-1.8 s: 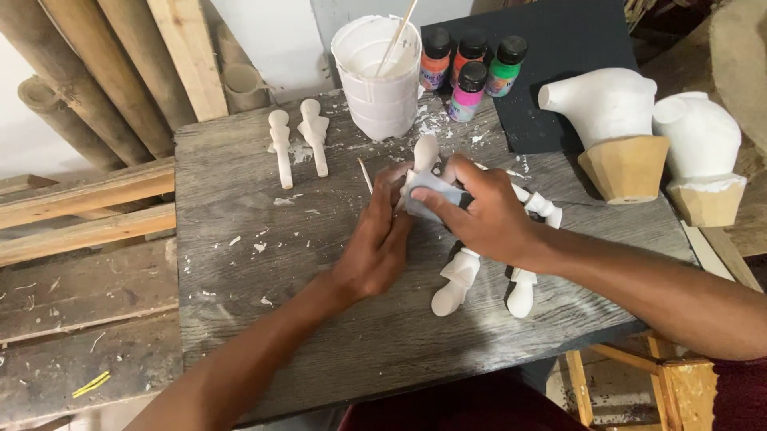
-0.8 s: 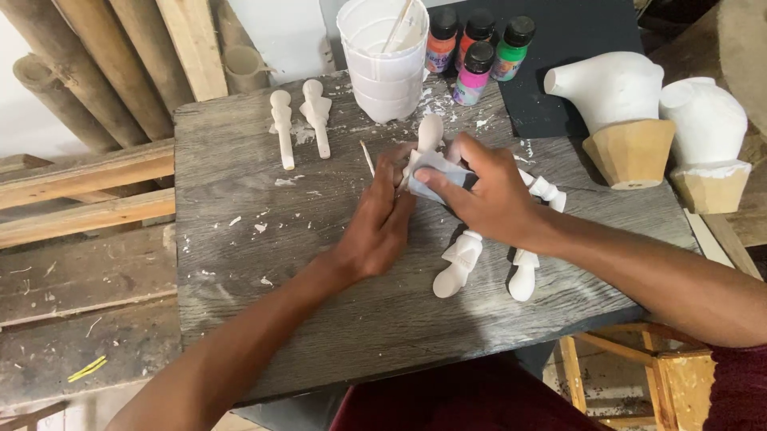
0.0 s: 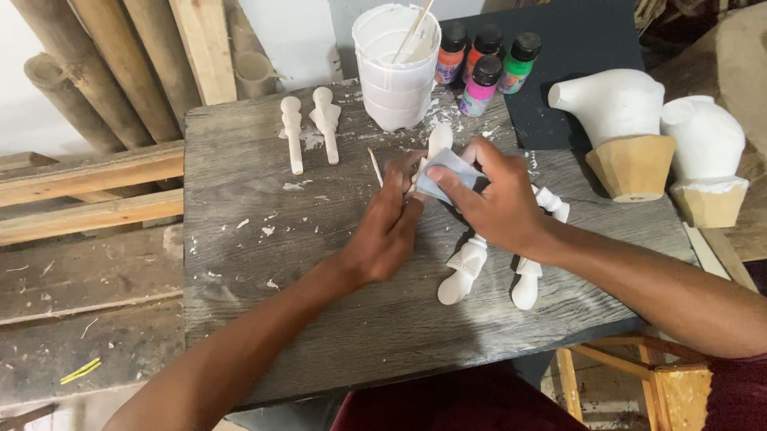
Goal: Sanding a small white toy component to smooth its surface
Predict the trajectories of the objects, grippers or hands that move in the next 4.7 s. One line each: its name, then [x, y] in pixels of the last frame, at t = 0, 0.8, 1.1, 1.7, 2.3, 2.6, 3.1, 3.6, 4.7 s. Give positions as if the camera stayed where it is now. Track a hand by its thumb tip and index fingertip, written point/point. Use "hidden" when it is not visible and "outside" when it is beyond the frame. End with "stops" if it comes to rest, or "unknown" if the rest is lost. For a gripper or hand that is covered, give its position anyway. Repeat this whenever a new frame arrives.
left hand: [413, 196]/[426, 150] [408, 198]/[424, 151] [413, 197]/[429, 147] [411, 196]/[428, 144] [418, 200]/[434, 145] [417, 198]/[432, 144] [423, 203]/[434, 149] [429, 194]/[435, 150] [410, 174]/[422, 143]

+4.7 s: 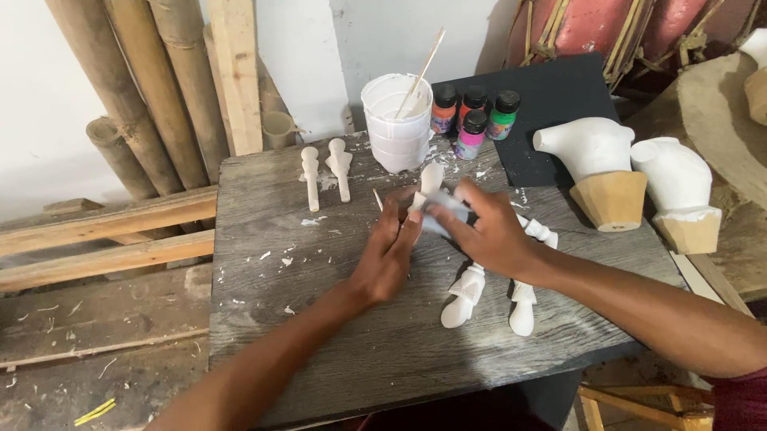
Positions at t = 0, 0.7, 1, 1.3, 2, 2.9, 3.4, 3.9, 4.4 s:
left hand: [411, 210]/[422, 185] [411, 207]/[424, 189] [405, 205]/[414, 200] [404, 206]/[421, 204] [425, 219]/[434, 200] [426, 227]/[431, 200] stops
right hand: [431, 212]/[458, 218] [432, 218]/[457, 223] [451, 194]/[464, 206] [460, 201]/[460, 203] [430, 216]/[451, 212] stops

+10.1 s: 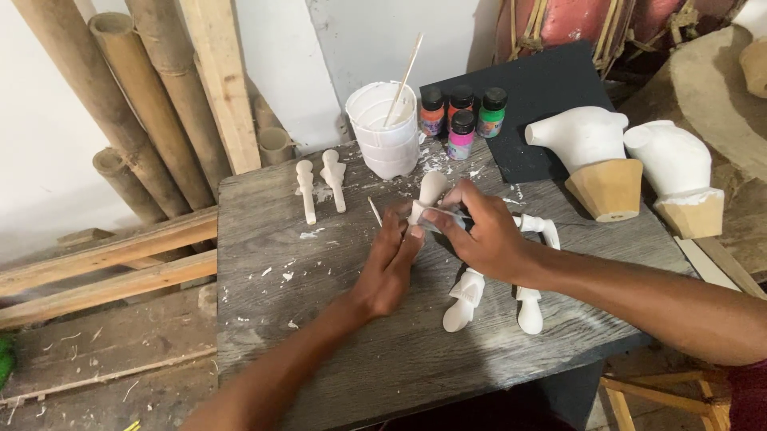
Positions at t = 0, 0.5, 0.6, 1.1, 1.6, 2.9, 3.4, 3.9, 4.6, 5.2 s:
left hand: [412, 224]/[422, 204] [410, 225]/[419, 206] [413, 221]/[423, 199] [415, 221]/[425, 198] [411, 224]/[423, 205] [407, 215]/[428, 237] [405, 218]/[430, 226] [411, 216]/[434, 212] [408, 221]/[427, 218] [410, 221]/[425, 209]
right hand: [433, 213]/[447, 210] [431, 212]/[447, 210] [426, 218]/[440, 214] [431, 215]/[445, 213] [434, 210]/[450, 210] [426, 224]/[440, 219] [423, 228]/[440, 221] [426, 222]/[442, 219] stops

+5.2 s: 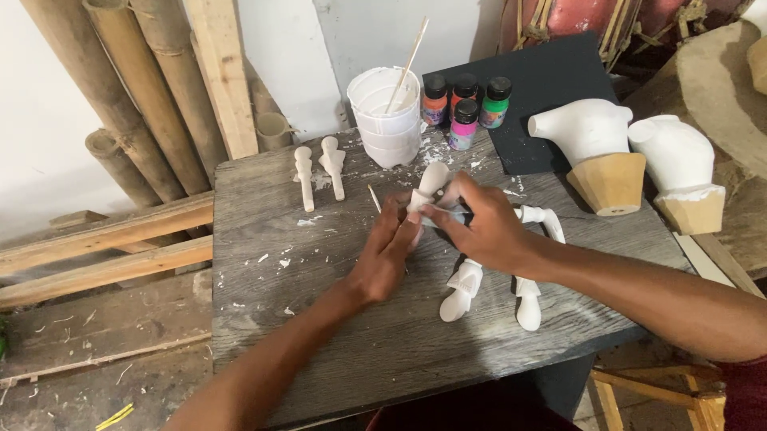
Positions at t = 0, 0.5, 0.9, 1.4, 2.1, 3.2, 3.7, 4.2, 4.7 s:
right hand: [426, 211]/[445, 211] [432, 201]/[451, 200] [433, 204]/[447, 207] [427, 202]/[448, 199] [427, 202]/[450, 205] [436, 191]/[454, 196] [429, 200]/[453, 202] stops

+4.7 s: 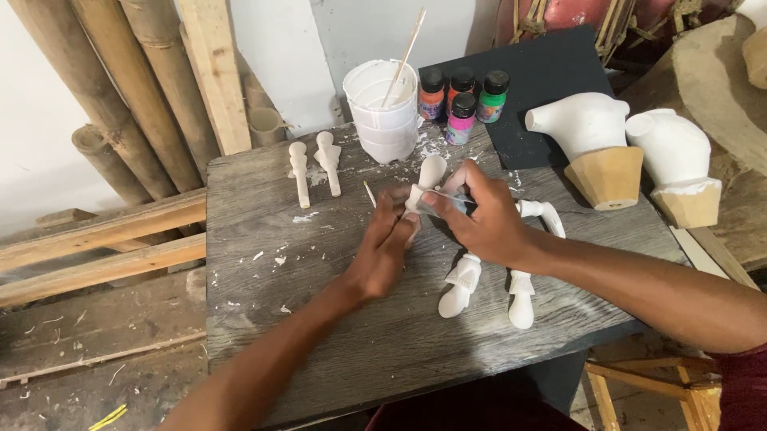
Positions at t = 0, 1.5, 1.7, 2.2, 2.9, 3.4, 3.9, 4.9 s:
left hand: [409, 212]/[417, 192] [405, 209]/[428, 197] [406, 203]/[429, 203] [406, 202]/[429, 211] [410, 201]/[430, 204] [410, 202]/[431, 202] stops

